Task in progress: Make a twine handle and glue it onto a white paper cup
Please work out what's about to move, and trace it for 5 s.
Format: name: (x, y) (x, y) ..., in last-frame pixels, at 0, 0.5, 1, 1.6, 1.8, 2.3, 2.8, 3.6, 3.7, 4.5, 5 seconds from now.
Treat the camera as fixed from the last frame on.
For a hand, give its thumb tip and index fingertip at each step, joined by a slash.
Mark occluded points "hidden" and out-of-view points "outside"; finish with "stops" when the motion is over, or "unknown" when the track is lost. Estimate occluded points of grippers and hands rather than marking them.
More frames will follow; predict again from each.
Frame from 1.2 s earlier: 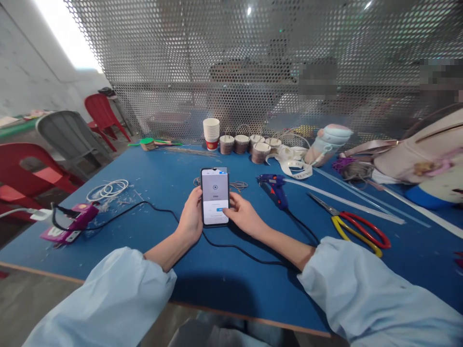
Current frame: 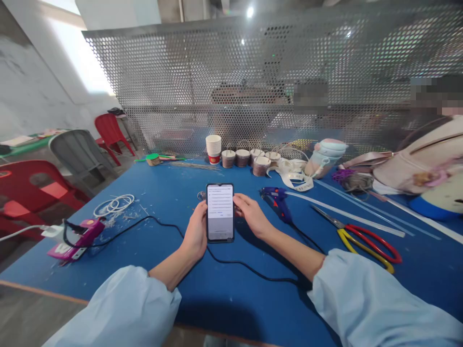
black smartphone: (220, 213) (219, 212) (221, 213) (221, 213) (222, 212) (219, 211) (214, 207) stops
left hand: (208, 203)/(214, 200) (207, 204)/(212, 200) (209, 206)/(214, 201) (209, 206)/(214, 202) (210, 206)/(216, 202) (207, 205)/(211, 201) (201, 201)/(206, 197) (197, 198)/(200, 195) stops
right hand: (232, 197)/(225, 200) (225, 219)/(224, 198) (223, 221)/(225, 200) (223, 218)/(226, 199) (224, 217)/(226, 199) (223, 225)/(222, 200) (222, 229)/(218, 208) (222, 232)/(216, 217) stops

